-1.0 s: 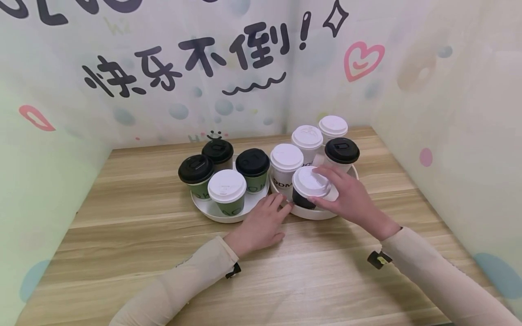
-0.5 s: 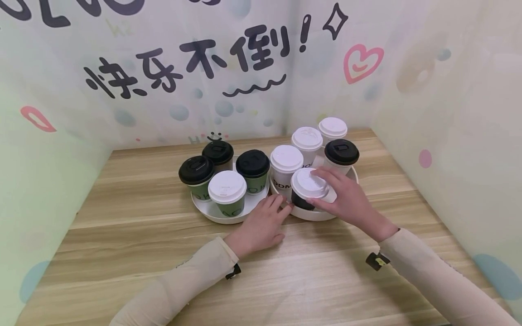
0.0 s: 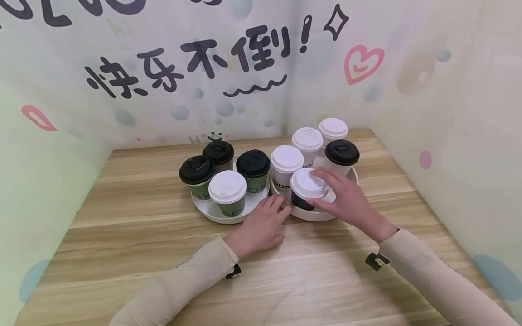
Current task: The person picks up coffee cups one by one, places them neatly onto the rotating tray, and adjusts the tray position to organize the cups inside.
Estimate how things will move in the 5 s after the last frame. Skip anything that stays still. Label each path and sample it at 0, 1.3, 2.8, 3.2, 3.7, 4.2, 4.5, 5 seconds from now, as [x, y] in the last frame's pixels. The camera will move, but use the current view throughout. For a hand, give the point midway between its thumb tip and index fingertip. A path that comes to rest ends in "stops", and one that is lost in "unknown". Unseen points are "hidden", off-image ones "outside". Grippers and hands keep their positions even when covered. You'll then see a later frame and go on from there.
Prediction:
right hand: [309, 188] [310, 187] [339, 125] [340, 117] [336, 117] [332, 121] stops

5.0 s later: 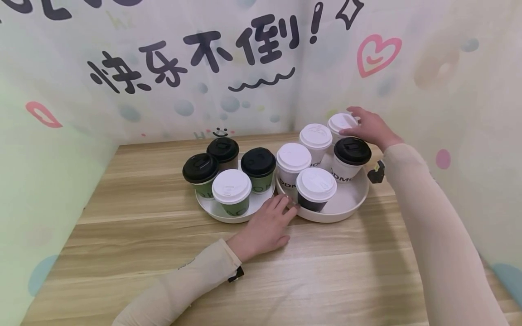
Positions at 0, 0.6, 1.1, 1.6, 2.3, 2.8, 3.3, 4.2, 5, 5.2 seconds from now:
white coffee cup with white lid: [341, 130] [341, 131] [343, 130] [349, 125] [353, 118] [356, 113] [359, 106] [361, 111] [360, 136] [360, 145]
right hand: [342, 121] [341, 122] [343, 121] [350, 114] [356, 104] [360, 97] [364, 90] [367, 94] [369, 125] [370, 135]

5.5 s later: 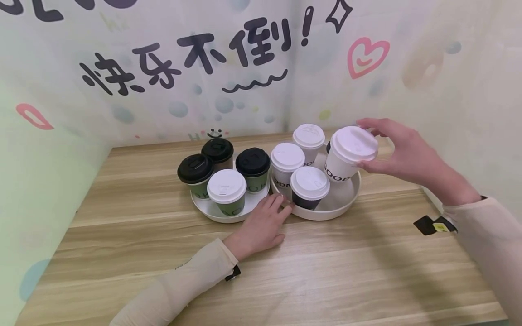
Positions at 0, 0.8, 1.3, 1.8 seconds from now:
white coffee cup with white lid: [348, 154] [344, 177] [344, 182] [346, 182]
right hand: [357, 146] [350, 170] [348, 176] [350, 177]

